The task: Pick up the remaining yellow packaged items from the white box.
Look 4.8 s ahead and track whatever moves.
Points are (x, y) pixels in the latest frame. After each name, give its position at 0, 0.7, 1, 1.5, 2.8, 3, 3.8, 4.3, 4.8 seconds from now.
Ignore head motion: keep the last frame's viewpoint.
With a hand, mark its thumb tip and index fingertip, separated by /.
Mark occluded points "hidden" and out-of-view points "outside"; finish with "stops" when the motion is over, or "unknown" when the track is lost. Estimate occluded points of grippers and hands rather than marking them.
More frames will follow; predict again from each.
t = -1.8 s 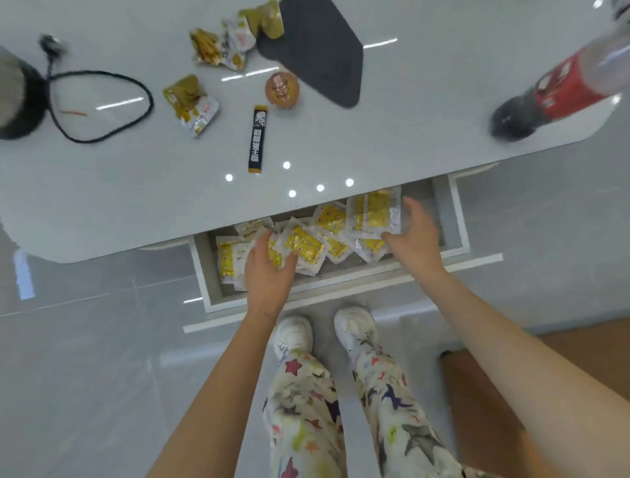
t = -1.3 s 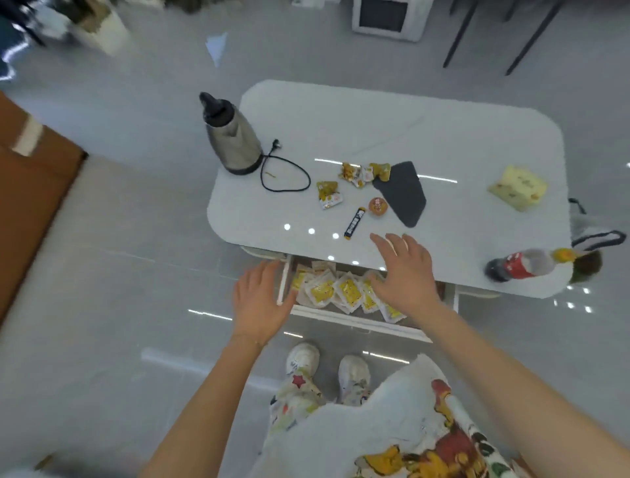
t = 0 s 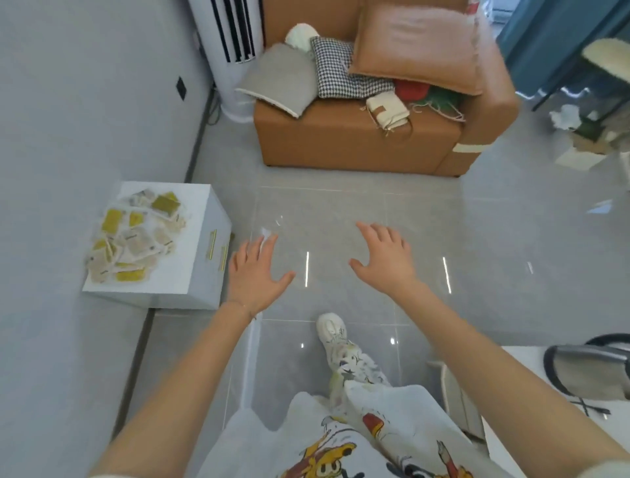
yellow and white packet bunch: hidden (99, 259) (99, 259) (99, 259) (102, 248) (106, 249) (100, 252) (92, 277) (170, 413)
yellow and white packet bunch: (165, 204) (165, 204) (165, 204) (165, 204) (163, 205) (165, 205) (121, 200) (69, 229) (89, 375)
left hand: (295, 270)/(273, 232) (178, 215)/(142, 212) (125, 219)/(89, 221) (105, 243)/(78, 253) (112, 240)/(100, 266) (107, 241)/(103, 266) (95, 255)/(90, 261) (86, 286)/(84, 295) (172, 431)/(178, 444)
right hand: (352, 257)/(360, 219) (228, 170)/(215, 142) (173, 162)/(159, 139) (150, 191)/(144, 176) (166, 215)/(162, 191) (170, 214)/(169, 198) (124, 207)/(121, 198) (75, 233)/(54, 227) (91, 373)/(48, 387)

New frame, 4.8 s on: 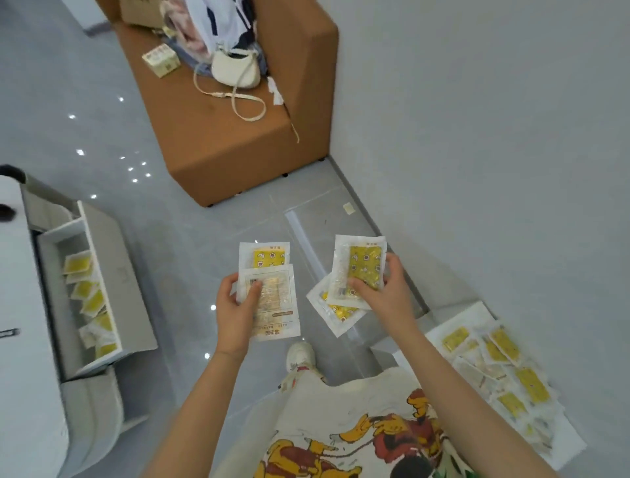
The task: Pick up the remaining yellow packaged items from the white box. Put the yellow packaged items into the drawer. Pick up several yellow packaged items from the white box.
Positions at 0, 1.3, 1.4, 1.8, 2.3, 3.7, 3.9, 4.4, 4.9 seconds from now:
yellow and white packet bunch: (268, 292) (13, 281) outside outside (69, 323) (72, 330) (72, 330) hidden hidden
yellow and white packet bunch: (354, 278) (47, 205) (24, 211) outside (67, 271) outside hidden hidden hidden
left hand: (260, 281)/(251, 277) (3, 293)/(7, 300) outside outside (62, 331)/(66, 337) outside outside outside outside
right hand: (351, 281)/(371, 257) (39, 205)/(29, 186) (18, 211)/(5, 193) outside (63, 272)/(60, 266) outside outside outside outside

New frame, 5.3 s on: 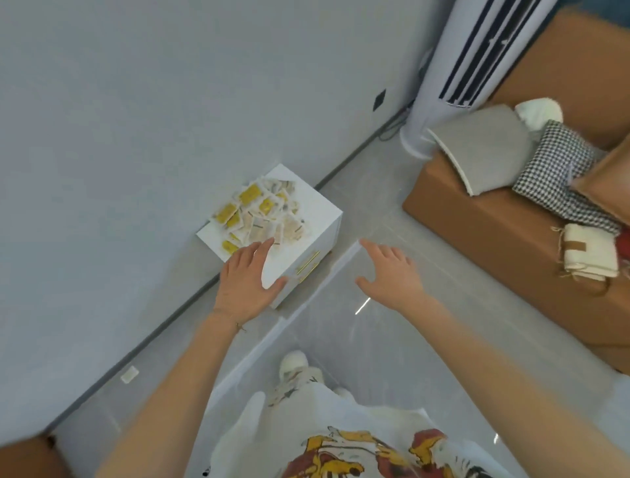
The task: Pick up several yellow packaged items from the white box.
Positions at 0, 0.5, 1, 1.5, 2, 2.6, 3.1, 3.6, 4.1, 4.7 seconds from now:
yellow and white packet bunch: (226, 213) (226, 213) (226, 213) (226, 213) (227, 216) (226, 214) (231, 219) (214, 236) (189, 331) outside
yellow and white packet bunch: (251, 194) (251, 194) (251, 194) (251, 194) (262, 197) (284, 196) (283, 197) (250, 201) (200, 259) outside
left hand: (285, 274)/(270, 238) (232, 206)/(216, 189) (231, 203)/(216, 199) (219, 219)/(211, 231) (226, 224)/(219, 229) (225, 223)/(219, 223) (229, 229)/(225, 224) (211, 249)/(200, 245) (194, 348)/(177, 360) outside
right hand: (357, 273)/(364, 234) (295, 195)/(301, 164) (276, 189)/(278, 168) (254, 192)/(273, 193) (267, 200)/(271, 197) (289, 200)/(292, 192) (288, 202)/(288, 195) (257, 198)/(255, 182) (204, 250)/(190, 236) (162, 468)/(139, 460)

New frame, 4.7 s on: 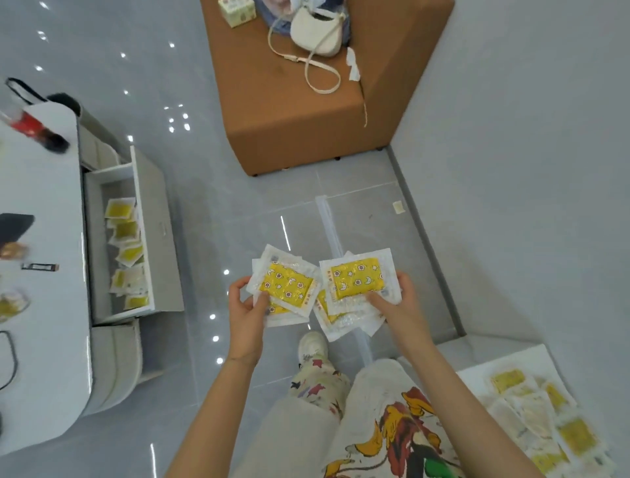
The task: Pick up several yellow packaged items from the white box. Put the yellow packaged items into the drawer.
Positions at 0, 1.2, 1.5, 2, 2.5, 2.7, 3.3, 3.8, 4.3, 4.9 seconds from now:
yellow and white packet bunch: (285, 287) (55, 262) (14, 276) (41, 270) (128, 282) (131, 284) (134, 287) (134, 287) hidden hidden
yellow and white packet bunch: (355, 287) (86, 187) (36, 190) (48, 189) (117, 237) (123, 241) (122, 246) (122, 246) hidden hidden
left hand: (268, 292)/(255, 278) (62, 284)/(38, 295) (23, 295)/(4, 311) (50, 286)/(36, 296) (136, 291)/(128, 297) (138, 291)/(133, 296) (46, 305)/(36, 326) (29, 362)/(50, 410) outside outside
right hand: (366, 290)/(382, 272) (112, 183)/(96, 162) (57, 185)/(47, 167) (60, 184)/(59, 173) (124, 234)/(119, 227) (130, 236)/(123, 226) (8, 220)/outside outside outside outside

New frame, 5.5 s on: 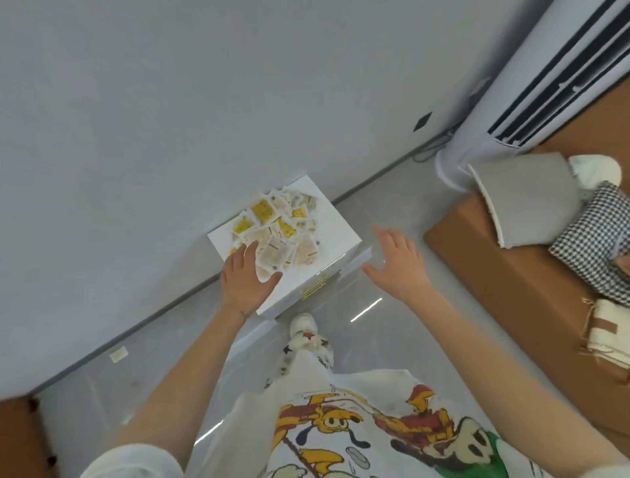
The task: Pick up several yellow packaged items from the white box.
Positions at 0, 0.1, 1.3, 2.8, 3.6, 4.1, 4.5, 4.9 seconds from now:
yellow and white packet bunch: hidden hidden (263, 236) (254, 239) (230, 245) (200, 345) outside outside
yellow and white packet bunch: (305, 249) (305, 249) (307, 251) (304, 231) (277, 217) (244, 282) (190, 421) outside
left hand: (280, 271)/(253, 241) (271, 259)/(246, 233) (264, 241)/(241, 229) (249, 244)/(242, 241) (228, 250)/(218, 248) (200, 354)/(187, 365) outside outside
right hand: (364, 262)/(376, 225) (358, 249)/(367, 213) (295, 252)/(312, 230) (299, 226)/(302, 222) (271, 213)/(278, 196) (236, 281)/(222, 257) (175, 442)/(150, 413) outside

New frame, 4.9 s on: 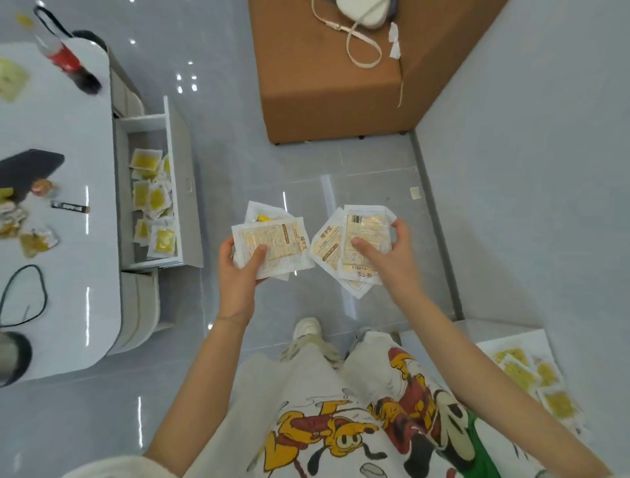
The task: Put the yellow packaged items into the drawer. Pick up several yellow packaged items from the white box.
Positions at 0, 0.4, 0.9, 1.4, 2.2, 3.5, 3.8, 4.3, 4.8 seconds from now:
yellow and white packet bunch: (271, 243) (188, 215) (94, 184) (76, 182) (157, 215) hidden hidden hidden hidden
yellow and white packet bunch: (355, 246) (278, 169) (176, 85) (112, 64) (152, 167) hidden hidden hidden hidden
left hand: (264, 246)/(246, 234) (176, 219)/(160, 214) (87, 192)/(71, 192) (73, 186)/(59, 192) (155, 218)/(150, 225) (76, 281)/(79, 347) (197, 414)/outside outside outside
right hand: (355, 240)/(379, 221) (272, 161)/(292, 144) (166, 76)/(179, 58) (102, 55)/(112, 42) (149, 166)/(151, 157) (28, 255)/outside (119, 390)/(54, 465) outside outside

